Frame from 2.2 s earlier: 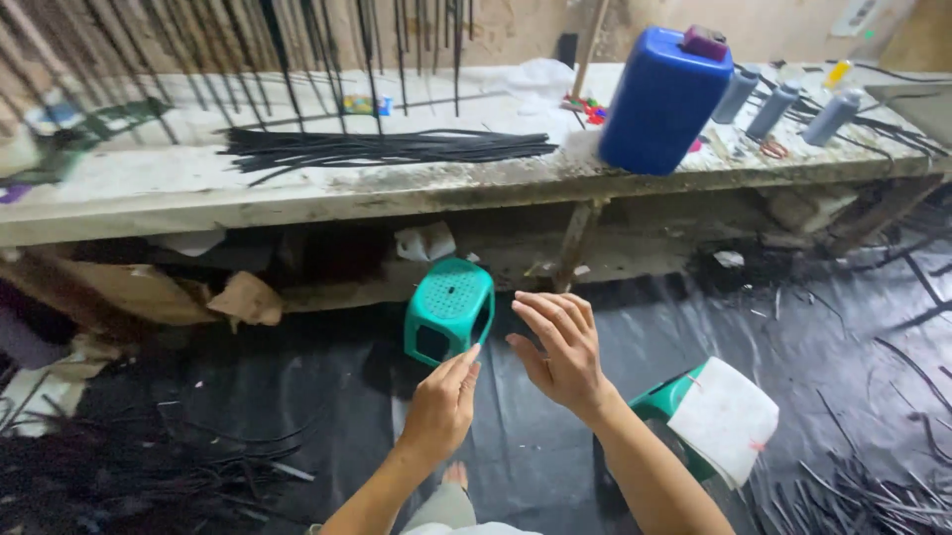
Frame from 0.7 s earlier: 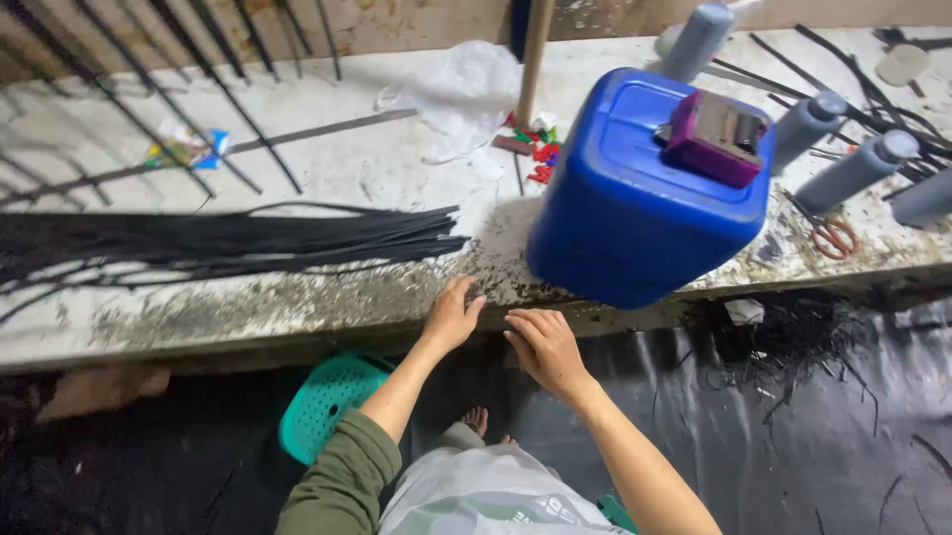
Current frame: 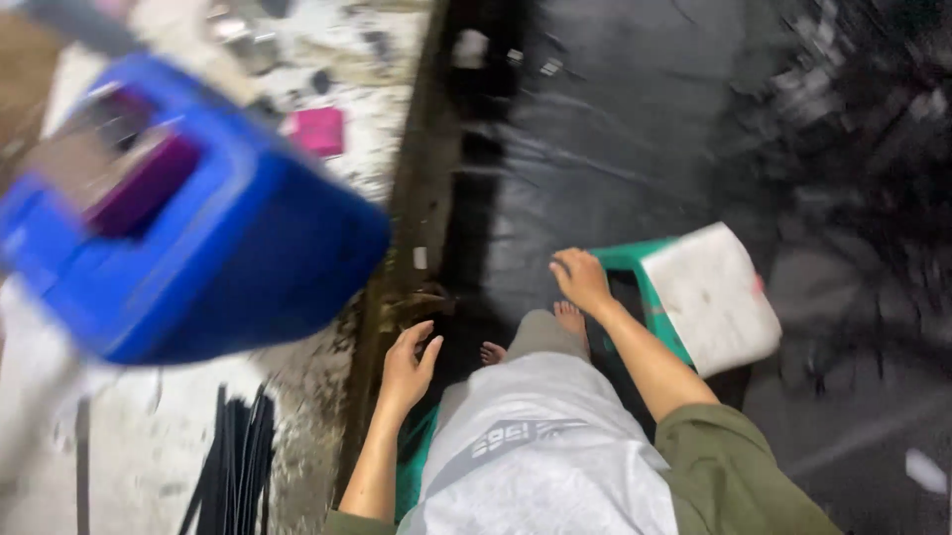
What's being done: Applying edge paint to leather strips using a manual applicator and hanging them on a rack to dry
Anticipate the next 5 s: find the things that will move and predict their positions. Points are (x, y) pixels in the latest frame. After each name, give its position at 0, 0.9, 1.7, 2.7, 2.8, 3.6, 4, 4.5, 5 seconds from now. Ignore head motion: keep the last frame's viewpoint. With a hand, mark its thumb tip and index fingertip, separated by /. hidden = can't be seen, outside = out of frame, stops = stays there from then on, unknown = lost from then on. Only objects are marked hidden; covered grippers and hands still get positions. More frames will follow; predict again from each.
green plastic stool with white pad: (684, 305) (691, 285) (622, 180) hidden hidden hidden hidden hidden hidden
left hand: (438, 339)/(430, 324) (522, 330)/(510, 325) (484, 330)/(474, 325) (465, 294)/(459, 305) (459, 288)/(452, 300) (260, 426)/(255, 423) (238, 421)/(245, 422) (256, 420)/(256, 420) (205, 433)/(208, 421)
right hand: (552, 264)/(552, 257) (704, 262)/(736, 254) (579, 164)/(600, 162) (428, 110)/(427, 116) (430, 125)/(428, 127) (375, 345)/(382, 342) (297, 408)/(304, 406) (230, 436)/(239, 429) (172, 434)/(159, 415)

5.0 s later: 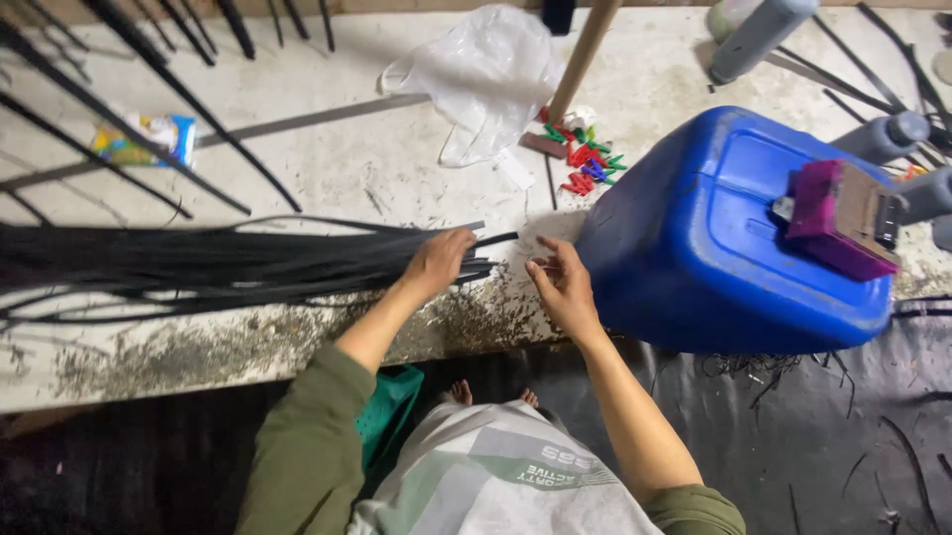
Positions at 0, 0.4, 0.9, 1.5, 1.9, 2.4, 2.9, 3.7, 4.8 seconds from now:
black leather strip: (488, 241) (567, 253) (756, 198) (659, 214) (741, 286) (748, 267) (846, 256) (891, 202) (876, 208)
left hand: (467, 246)/(474, 243) (559, 266)/(570, 242) (758, 205)/(768, 209) (792, 216)/(797, 176) (664, 239)/(688, 210) (597, 194)/(625, 182) (754, 190)/(813, 145) (879, 197)/(885, 189) (871, 208)/(869, 206)
right hand: (531, 263)/(536, 241) (608, 247)/(615, 230) (674, 266)/(684, 220) (672, 296)/(653, 283) (795, 354)/(780, 322) (877, 354)/(867, 316) (896, 277)/(916, 290) (920, 215)/(922, 215) (895, 214)/(900, 215)

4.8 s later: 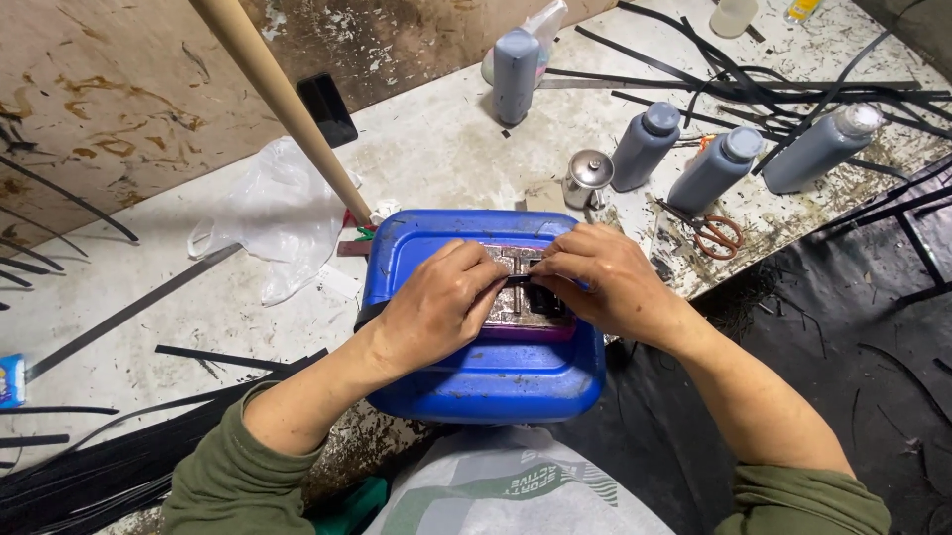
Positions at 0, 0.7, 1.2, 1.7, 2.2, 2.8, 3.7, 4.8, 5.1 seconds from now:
black leather strip: (515, 279) (387, 308) (396, 298) (398, 297) (404, 296) (403, 297) (423, 289) (425, 283) (555, 291)
left hand: (503, 284)/(509, 279) (517, 288)/(532, 282) (527, 290)/(544, 281) stops
right hand: (537, 276)/(540, 277) (585, 277)/(583, 280) (589, 282)/(585, 272) (587, 280)/(591, 281) (652, 280)/(652, 284) (560, 277)/(563, 280) (647, 285)/(647, 289) (564, 282)/(569, 286) (600, 289)/(604, 291)

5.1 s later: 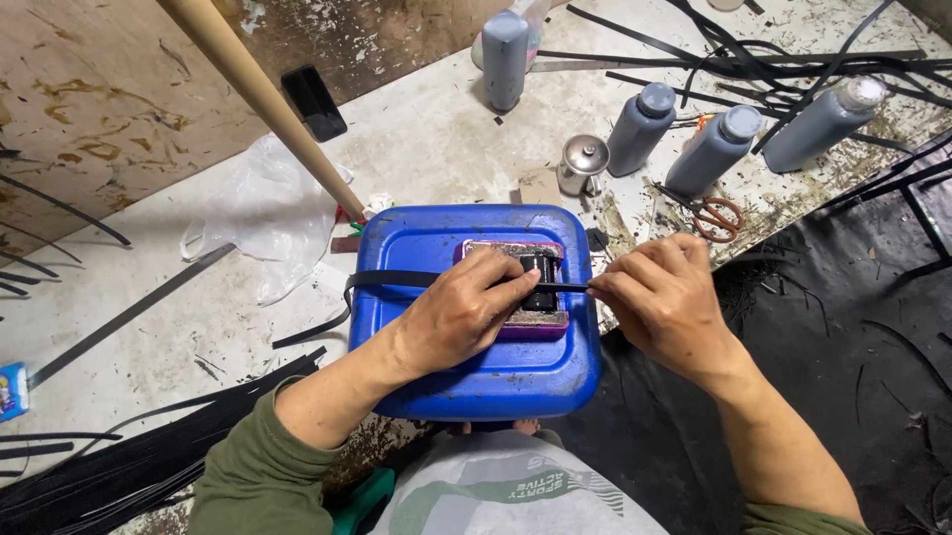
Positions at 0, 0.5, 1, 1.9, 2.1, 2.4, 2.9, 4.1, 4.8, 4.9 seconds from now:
black leather strip: (547, 287) (574, 291) (570, 282) (582, 290) (596, 290) (607, 295) (550, 288) (618, 296) (548, 288) (548, 288)
right hand: (594, 283)/(599, 284) (655, 295)/(662, 293) (605, 289)/(603, 276) (630, 290)/(634, 291) (657, 292)/(661, 294) (672, 305)/(678, 302) (561, 287)/(563, 284) (680, 305)/(690, 303) (553, 285)/(558, 286) (556, 283)/(562, 285)

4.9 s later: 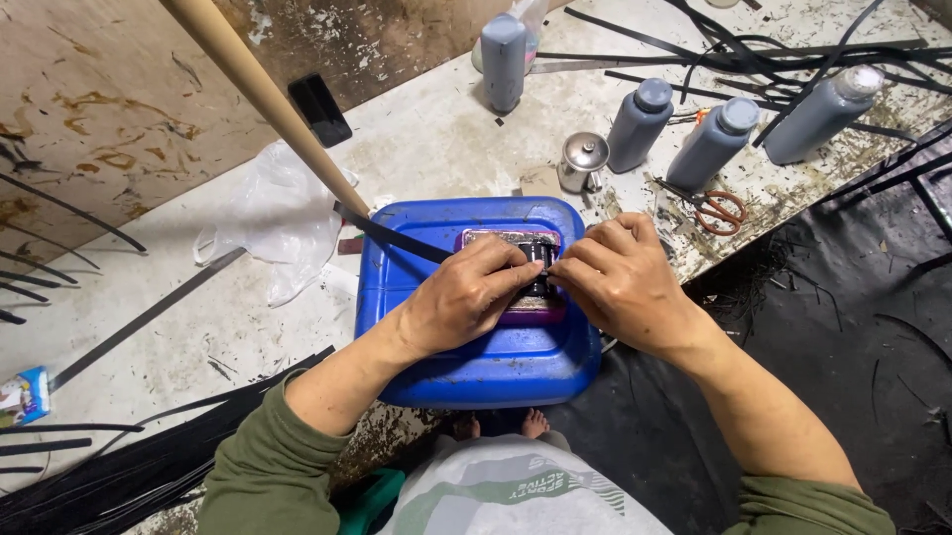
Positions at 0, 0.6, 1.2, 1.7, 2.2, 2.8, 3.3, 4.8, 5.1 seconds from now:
black leather strip: (546, 272) (608, 275) (585, 268) (552, 276) (602, 277) (550, 273) (554, 277) (613, 277) (635, 276)
left hand: (527, 277)/(539, 274) (521, 279)/(538, 263) (524, 278)/(537, 274) (525, 278)/(539, 271) (520, 278)/(536, 268) (525, 279)/(537, 276) (523, 278)/(536, 273) (537, 265)/(562, 271) (539, 258)/(584, 257)
right hand: (554, 267)/(560, 270) (651, 277)/(662, 275) (607, 281)/(609, 266) (566, 269)/(571, 269) (652, 279)/(659, 276) (559, 272)/(563, 267) (571, 268)/(579, 267) (647, 268)/(652, 270) (665, 272)/(676, 277)

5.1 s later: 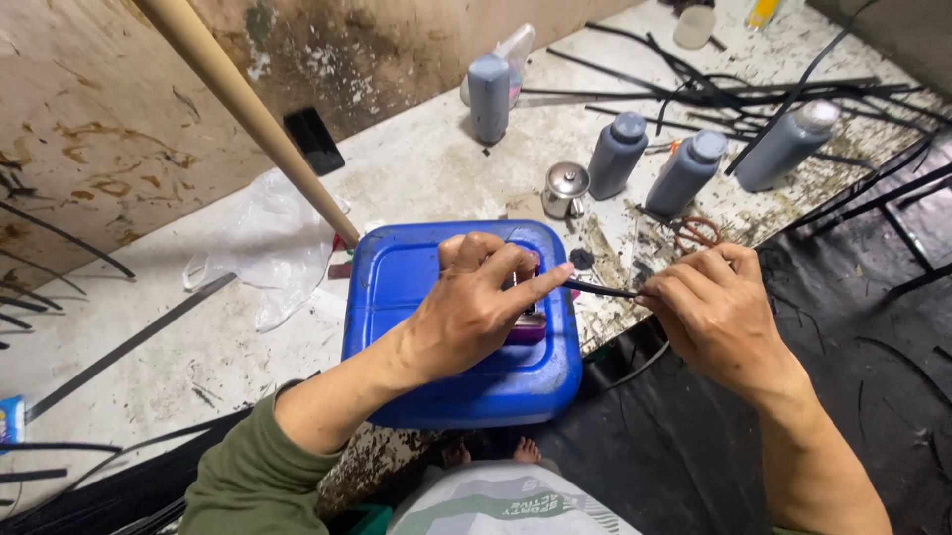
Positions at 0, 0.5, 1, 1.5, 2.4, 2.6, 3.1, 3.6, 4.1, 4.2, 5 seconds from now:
black leather strip: (613, 293) (644, 305) (669, 337) (662, 357) (674, 520) outside outside outside outside hidden hidden
left hand: (522, 275)/(563, 273) (619, 299)/(598, 304) (634, 303)/(613, 329) (645, 318)/(625, 342) (665, 493)/(644, 510) outside outside outside unknown
right hand: (641, 288)/(651, 293) (657, 316)/(675, 319) (679, 349)/(698, 368) (665, 375)/(677, 393) (663, 525)/outside outside outside outside outside outside unknown

